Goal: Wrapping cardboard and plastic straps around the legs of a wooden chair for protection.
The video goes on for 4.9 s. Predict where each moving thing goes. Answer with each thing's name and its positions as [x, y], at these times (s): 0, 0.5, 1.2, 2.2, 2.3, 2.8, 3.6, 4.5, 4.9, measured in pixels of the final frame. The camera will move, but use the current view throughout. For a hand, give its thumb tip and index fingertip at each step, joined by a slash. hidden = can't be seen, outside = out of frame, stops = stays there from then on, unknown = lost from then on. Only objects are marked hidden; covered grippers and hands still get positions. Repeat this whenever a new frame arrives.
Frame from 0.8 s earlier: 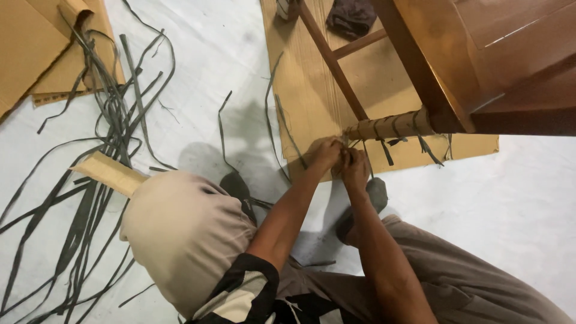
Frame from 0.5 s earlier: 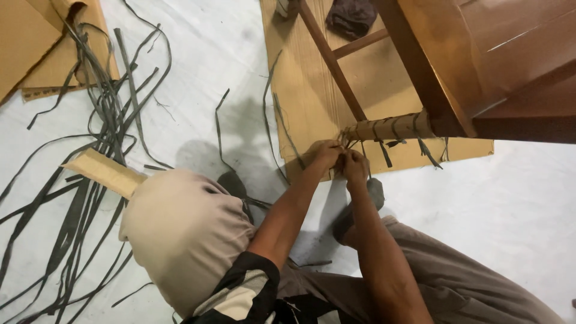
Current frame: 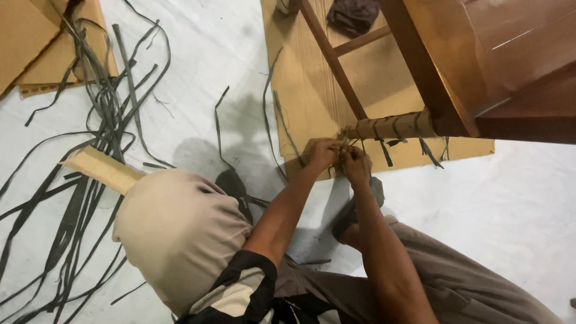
dark plastic strap: [350, 144] [344, 142] [341, 135] [347, 139] stops
left hand: [335, 149]/[342, 143] [330, 141]/[326, 141] [320, 132]/[320, 133] [339, 154]/[340, 150] [338, 154]/[340, 149] [331, 153]/[337, 150] [345, 140]/[343, 141] [344, 143]/[343, 141] [340, 147]/[341, 142]
right hand: [344, 150]/[345, 153] [352, 150]/[355, 155] [361, 144]/[366, 148] [352, 147]/[352, 153] [346, 143]/[351, 152] [347, 146]/[346, 143] stops

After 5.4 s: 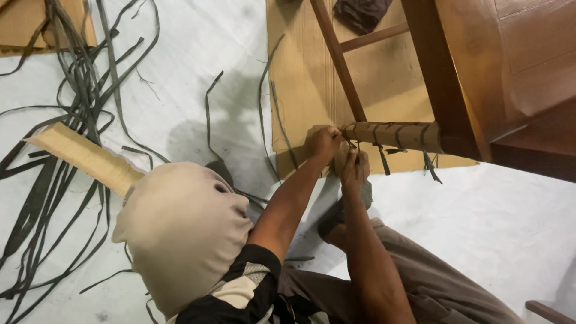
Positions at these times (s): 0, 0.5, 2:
wooden chair: [478, 77] [478, 77] [570, 79]
dark plastic strap: [347, 137] [350, 134] [419, 205]
left hand: [340, 136]/[341, 135] [342, 134]/[343, 132] outside
right hand: [354, 146]/[350, 156] [353, 149]/[351, 157] outside

